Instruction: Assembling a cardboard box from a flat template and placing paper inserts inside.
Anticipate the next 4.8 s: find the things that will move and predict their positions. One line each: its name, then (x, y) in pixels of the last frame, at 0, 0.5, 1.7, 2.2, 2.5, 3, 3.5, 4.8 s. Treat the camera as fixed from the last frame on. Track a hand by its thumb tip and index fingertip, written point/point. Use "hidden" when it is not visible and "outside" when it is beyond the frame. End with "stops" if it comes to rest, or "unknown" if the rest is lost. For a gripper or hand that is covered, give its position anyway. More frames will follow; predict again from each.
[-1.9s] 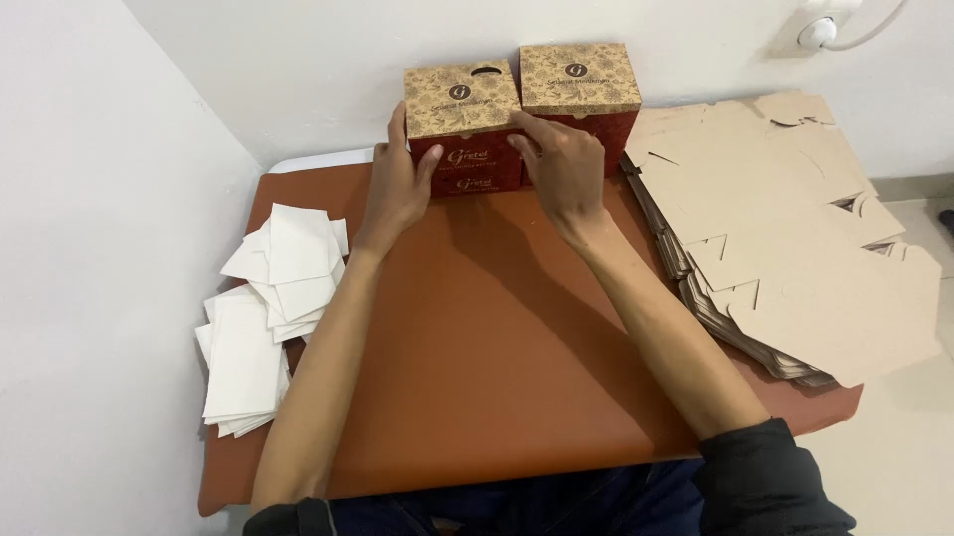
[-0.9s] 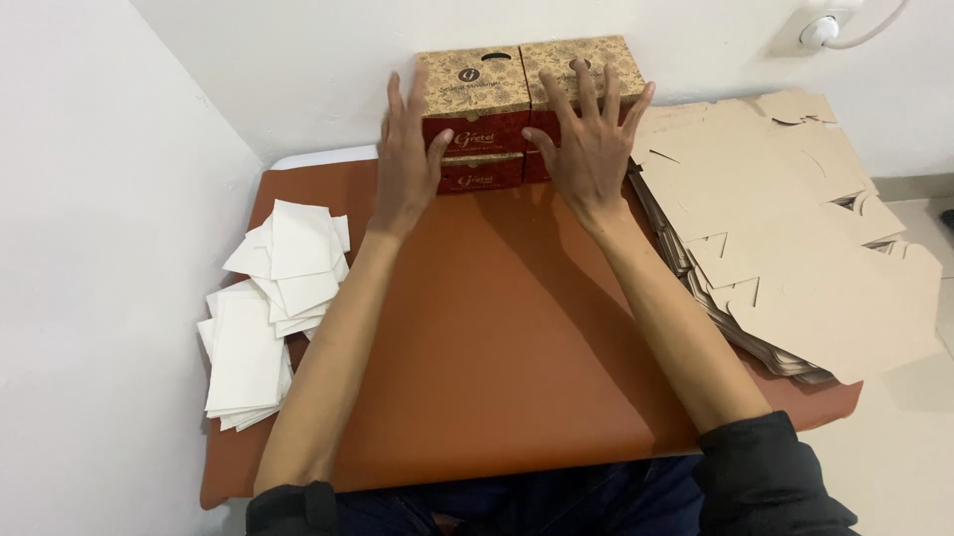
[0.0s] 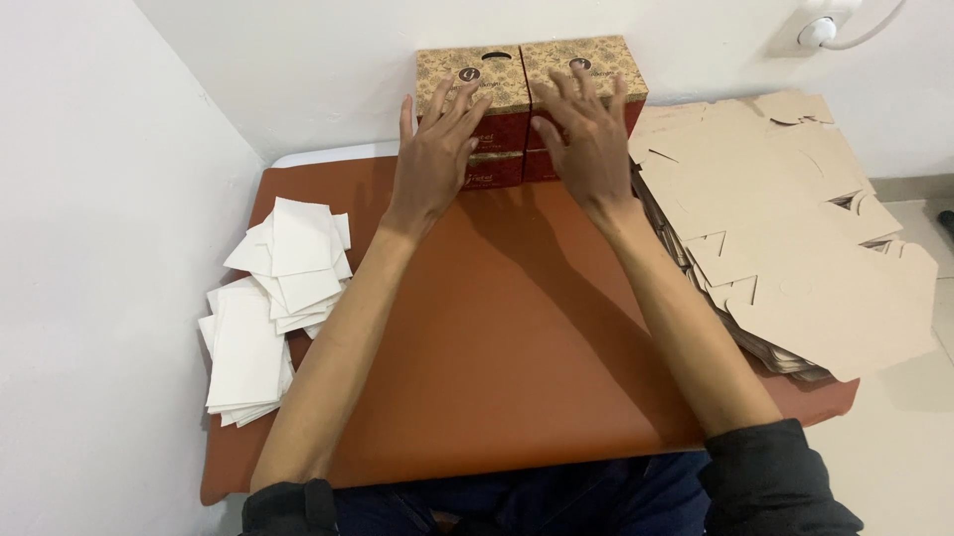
die-cut cardboard box template: (781, 226) (781, 226) (797, 203) (685, 209) (560, 294) (516, 327) (512, 324) (505, 324)
left hand: (464, 138)/(489, 96) (612, 179)/(609, 183) (735, 150)/(731, 151) (577, 161)/(569, 145) (447, 254)/(437, 228) (410, 277)/(402, 270) (415, 274)/(397, 263) (500, 359)/(502, 299)
right hand: (533, 117)/(530, 81) (766, 111)/(767, 100) (853, 152)/(860, 163) (811, 159)/(824, 160) (663, 233)/(668, 217) (591, 252)/(595, 247) (615, 276)/(623, 249) (534, 437)/(534, 381)

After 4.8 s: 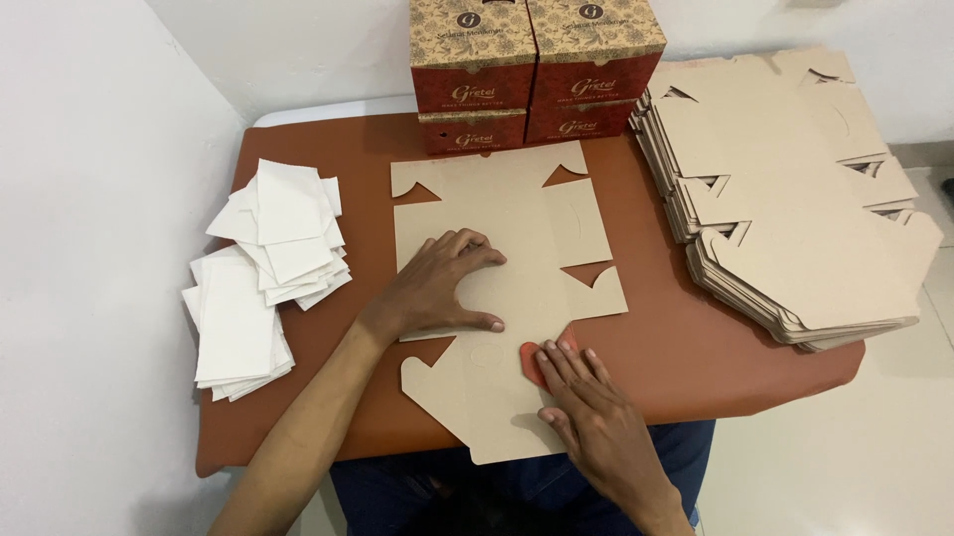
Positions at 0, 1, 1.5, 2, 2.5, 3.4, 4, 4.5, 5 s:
left hand: (504, 330)/(505, 268) (405, 374)/(381, 346) (503, 440)/(465, 369) (543, 443)/(497, 370) (555, 450)/(499, 367) (470, 423)/(490, 415) (501, 428)/(497, 408) (502, 449)/(516, 432) (520, 431)/(529, 378)
right hand: (539, 408)/(539, 352) (559, 385)/(535, 359) (556, 385)/(534, 357) (555, 386)/(533, 355) (538, 428)/(536, 351) (582, 415)/(563, 390) (553, 422)/(560, 400) (562, 429)/(533, 424) (617, 325)/(607, 299)

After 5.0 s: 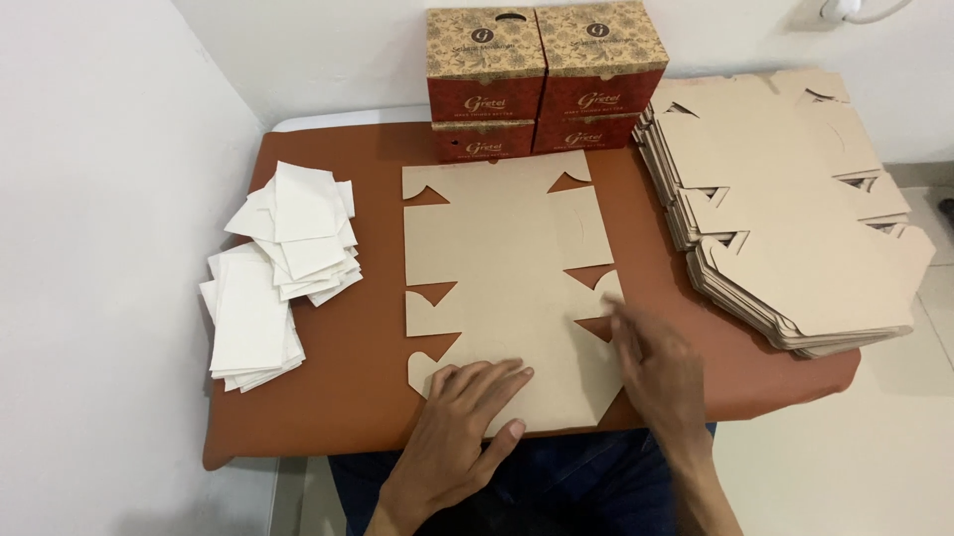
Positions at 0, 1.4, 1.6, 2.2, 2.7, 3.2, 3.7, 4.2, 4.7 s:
left hand: (524, 421)/(533, 372) (437, 333)/(407, 303) (473, 345)/(432, 293) (518, 357)/(500, 307) (493, 325)/(474, 270) (439, 332)/(453, 309) (421, 337)/(436, 314) (398, 370)/(435, 364) (397, 356)/(412, 352)
right hand: (618, 324)/(609, 300) (543, 334)/(525, 295) (539, 333)/(525, 295) (544, 335)/(525, 296) (530, 335)/(529, 278) (602, 320)/(615, 279) (658, 326)/(608, 289) (635, 369)/(615, 356) (673, 346)/(652, 339)

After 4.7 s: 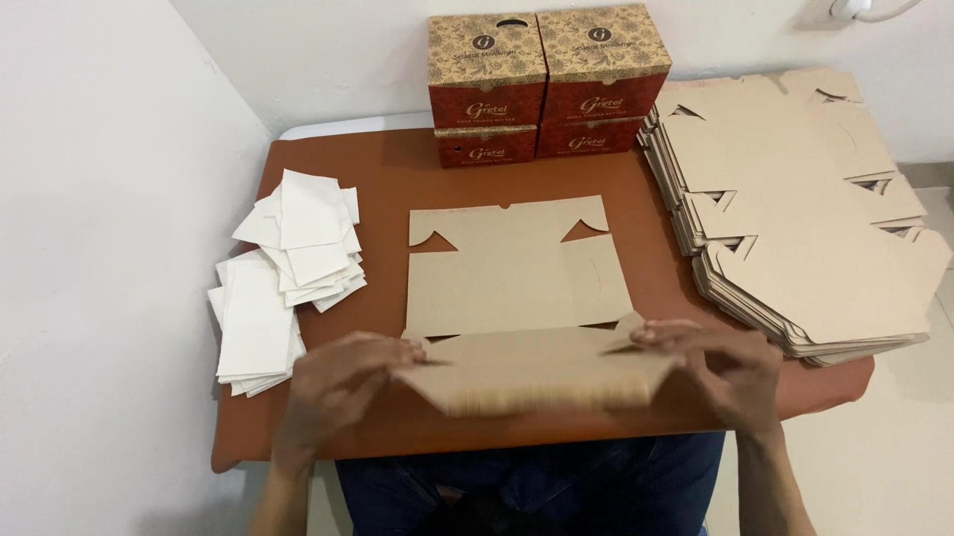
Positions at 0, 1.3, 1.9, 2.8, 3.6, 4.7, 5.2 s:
die-cut cardboard box template: (517, 313) (515, 254) (517, 245) (520, 252) (518, 263) (518, 280) (504, 293)
left hand: (396, 365)/(412, 361) (454, 246)/(424, 229) (462, 266)/(456, 232) (449, 267)/(445, 276) (432, 318)/(481, 279) (507, 320)/(509, 290) (491, 295)/(485, 293)
right hand: (676, 356)/(655, 348) (565, 240)/(564, 216) (564, 236)/(587, 191) (588, 250)/(573, 252) (590, 285)/(557, 275) (549, 243)/(526, 230) (554, 271)/(535, 250)

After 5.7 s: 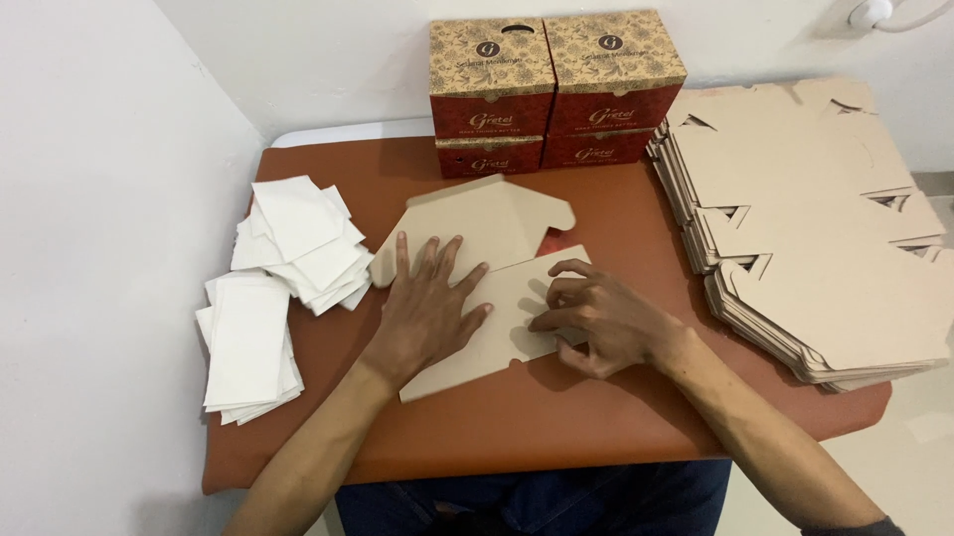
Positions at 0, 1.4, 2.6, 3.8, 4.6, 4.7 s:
die-cut cardboard box template: (484, 283) (522, 271) (521, 273) (532, 268) stops
left hand: (490, 307)/(484, 271) (535, 320)/(526, 258) (446, 321)/(434, 320) (533, 370)/(516, 315) (459, 353)/(464, 319) (458, 355)/(470, 316)
right hand: (558, 344)/(542, 331) (550, 369)/(550, 336) (554, 362)/(561, 341) (550, 372)/(563, 323) (608, 342)/(591, 298) (584, 359)/(575, 312)

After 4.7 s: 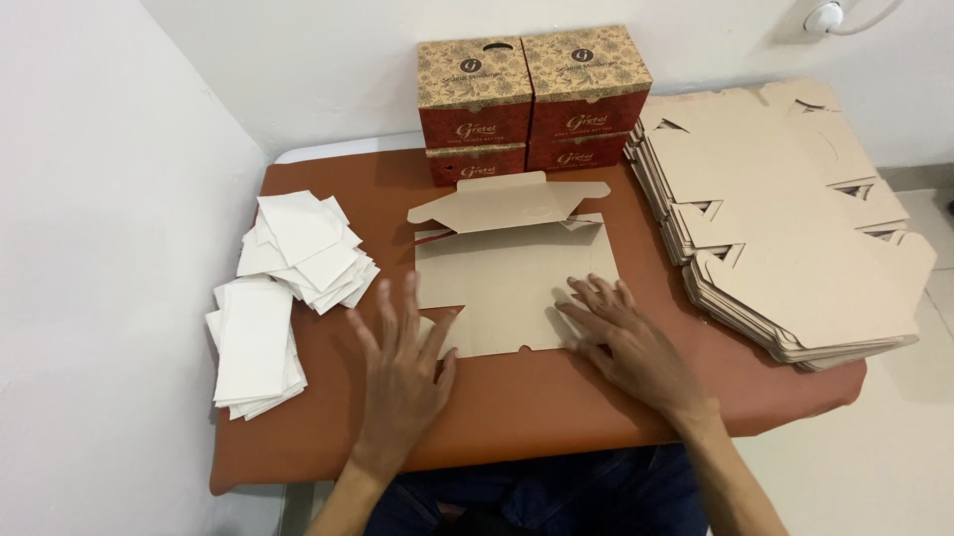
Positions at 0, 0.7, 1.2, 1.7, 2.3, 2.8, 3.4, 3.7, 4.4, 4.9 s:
die-cut cardboard box template: (513, 265) (513, 255) (507, 254) (508, 254) (509, 255) (511, 277) (535, 277) (584, 269) (574, 271) (583, 271)
left hand: (448, 346)/(457, 308) (465, 329)/(471, 314) (471, 284)/(476, 262) (495, 334)/(508, 300) (501, 323)/(509, 290) (497, 342)/(504, 302) (492, 346)/(505, 312) (474, 292)/(489, 303) (422, 278)/(446, 264) (527, 401)/(522, 334)
right hand: (567, 347)/(557, 302) (579, 307)/(574, 299) (565, 273)/(563, 247) (540, 305)/(523, 285) (542, 305)/(527, 280) (608, 218)/(608, 191) (642, 244)/(614, 239) (694, 285)/(687, 251) (599, 384)/(563, 322) (591, 374)/(570, 314)

